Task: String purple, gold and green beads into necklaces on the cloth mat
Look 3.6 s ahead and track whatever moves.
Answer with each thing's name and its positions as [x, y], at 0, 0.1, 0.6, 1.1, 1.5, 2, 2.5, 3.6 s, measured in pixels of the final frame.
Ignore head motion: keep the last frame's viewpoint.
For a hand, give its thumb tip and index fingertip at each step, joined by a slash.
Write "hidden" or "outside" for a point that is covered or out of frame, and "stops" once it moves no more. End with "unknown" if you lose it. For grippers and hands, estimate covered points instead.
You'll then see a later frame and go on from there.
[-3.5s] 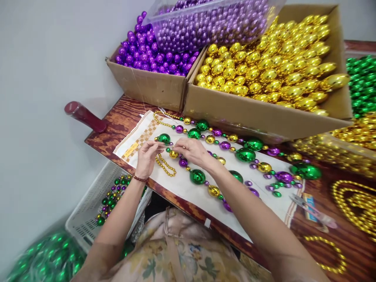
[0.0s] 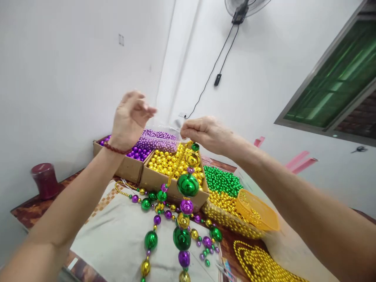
purple, gold and green bead necklace: [183, 219] [185, 220] [181, 222] [164, 206] [149, 201] [158, 201] [157, 188] [148, 244]
left hand: [143, 94]/[143, 101] [139, 100]/[143, 107] [200, 118]/[231, 140] [196, 118]/[192, 120] [182, 97]/[176, 108] [187, 90]/[179, 90] [183, 83]/[181, 91] [169, 174]/[166, 175]
right hand: [181, 132]/[183, 141] [180, 125]/[184, 136] [172, 109]/[179, 122] [178, 97]/[177, 104] [174, 85]/[173, 90] [170, 66]/[170, 72] [173, 71]/[173, 78] [182, 160]/[182, 165]

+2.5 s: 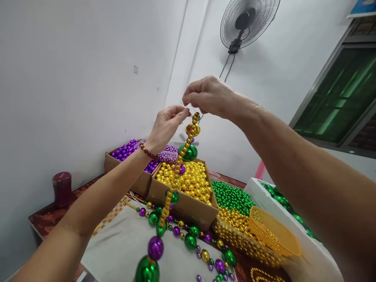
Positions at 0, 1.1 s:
purple, gold and green bead necklace: [172, 196] [159, 257]
left hand: [192, 110]/[191, 115] [178, 186]/[175, 187]
right hand: [184, 101]/[184, 105] [190, 173]/[191, 178]

